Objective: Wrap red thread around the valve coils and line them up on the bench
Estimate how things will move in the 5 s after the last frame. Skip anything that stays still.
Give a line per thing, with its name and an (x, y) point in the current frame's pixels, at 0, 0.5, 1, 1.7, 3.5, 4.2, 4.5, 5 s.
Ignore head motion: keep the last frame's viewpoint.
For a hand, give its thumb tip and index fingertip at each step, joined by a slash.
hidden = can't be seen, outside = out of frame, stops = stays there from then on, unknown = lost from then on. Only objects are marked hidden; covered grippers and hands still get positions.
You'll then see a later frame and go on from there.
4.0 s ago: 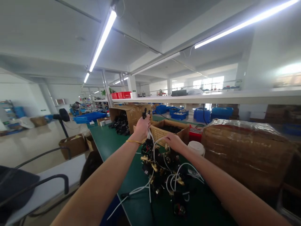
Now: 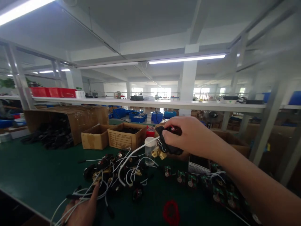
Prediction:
black valve coil with brass fitting and white cable: (168, 139) (262, 218) outside outside outside (216, 220) stops
bunch of black valve coils with white cables: (100, 176) (103, 185) stops
bundle of red thread: (171, 212) (171, 212) (171, 212) (171, 212) (171, 212) (171, 212) (174, 206) (174, 206)
left hand: (90, 202)/(95, 186) outside/(98, 225) unknown
right hand: (161, 133)/(167, 136) (254, 208)/(232, 181) outside/(227, 209) outside/(217, 218) unknown

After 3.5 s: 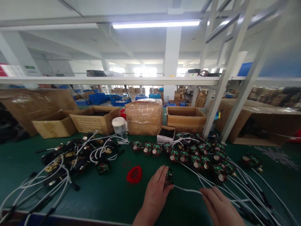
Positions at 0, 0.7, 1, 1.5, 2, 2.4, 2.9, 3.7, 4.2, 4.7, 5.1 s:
single strand of red thread: hidden hidden hidden hidden hidden hidden (126, 155) (126, 173) (125, 160) (132, 159) (134, 163)
left hand: (167, 186)/(167, 168) (147, 184)/(149, 178) (138, 179)/(140, 181) (136, 180)/(137, 181) (142, 178)/(143, 181) (137, 166)/(138, 168) (127, 153)/(127, 155) (124, 172)/(125, 175) (126, 158)/(124, 162) (129, 154)/(128, 157) (129, 155)/(129, 158)

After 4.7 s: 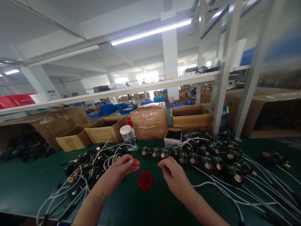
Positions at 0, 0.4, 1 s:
single strand of red thread: (140, 165) (142, 169) (158, 158)
left hand: (136, 160)/(136, 163) (136, 162)/(137, 164) (144, 172)/(144, 177)
right hand: (166, 170)/(159, 168) (145, 175)/(144, 173) (159, 159)/(159, 161)

